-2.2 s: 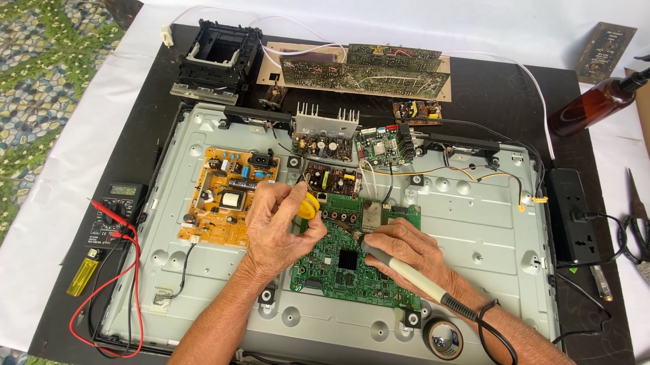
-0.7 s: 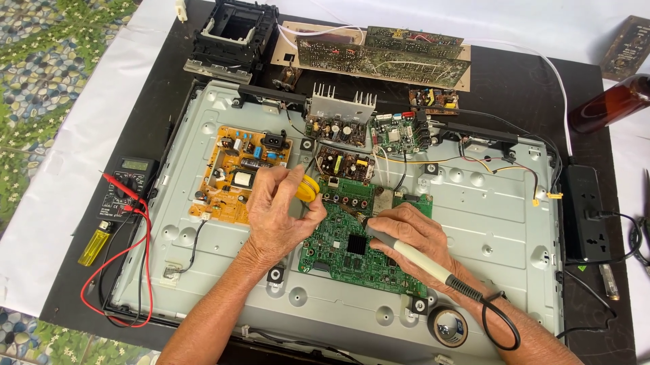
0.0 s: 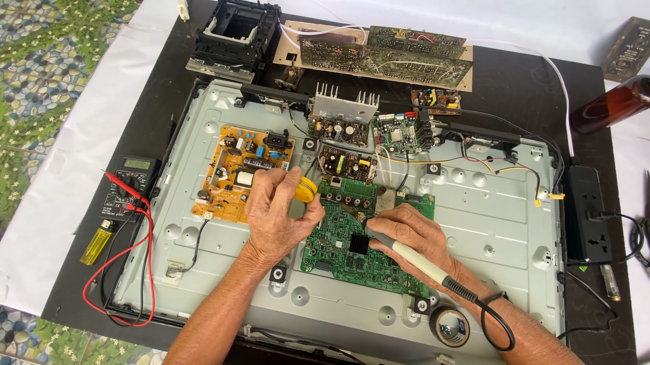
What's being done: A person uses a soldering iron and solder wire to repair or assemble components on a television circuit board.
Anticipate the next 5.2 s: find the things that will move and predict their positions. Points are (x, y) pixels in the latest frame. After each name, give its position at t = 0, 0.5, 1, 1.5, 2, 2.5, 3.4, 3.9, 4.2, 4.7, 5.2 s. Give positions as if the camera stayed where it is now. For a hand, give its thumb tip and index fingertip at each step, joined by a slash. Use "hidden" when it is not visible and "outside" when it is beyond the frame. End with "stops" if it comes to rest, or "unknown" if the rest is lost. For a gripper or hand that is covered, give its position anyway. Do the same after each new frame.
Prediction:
white and grey soldering iron: (414, 257) (415, 258) (625, 217) (429, 248) (419, 253) (417, 253) (418, 254) stops
right hand: (371, 235)/(367, 221) (370, 236)/(368, 221) (590, 192)/(575, 179) (385, 238)/(383, 227) (373, 235)/(372, 223) stops

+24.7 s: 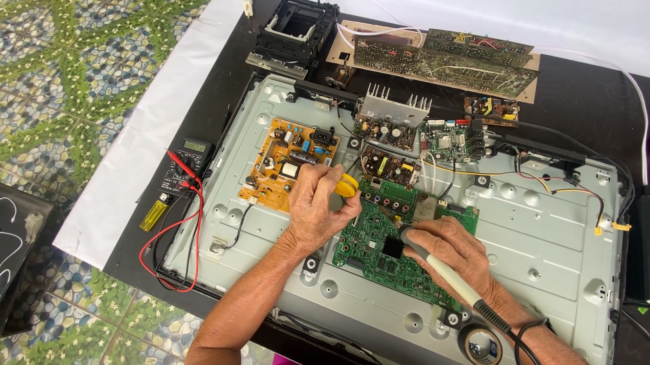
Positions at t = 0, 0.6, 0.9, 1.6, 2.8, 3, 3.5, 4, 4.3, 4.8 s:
white and grey soldering iron: (448, 274) (449, 272) (450, 273) (455, 275) (462, 283) (462, 283) (465, 284) (468, 283) stops
yellow solder wire spool: (346, 186) (347, 187) (348, 186) (363, 183) (352, 176) (351, 177) (357, 186) (358, 184) (358, 186) (353, 184)
left hand: (351, 186)/(340, 172) (350, 186)/(340, 168) (352, 187)/(341, 168) (360, 184)/(359, 164) (360, 178)/(354, 160) (357, 178)/(352, 162) (364, 187)/(359, 171) (365, 184)/(357, 168) (364, 188)/(357, 173) (360, 184)/(352, 172)
right hand: (409, 243)/(407, 231) (403, 250)/(409, 231) (403, 249)/(410, 231) (408, 251)/(415, 233) (417, 250)/(418, 237) (417, 250)/(418, 237) (419, 254)/(420, 238) (422, 250)/(422, 235) (421, 250)/(422, 236) (426, 249)/(426, 235)

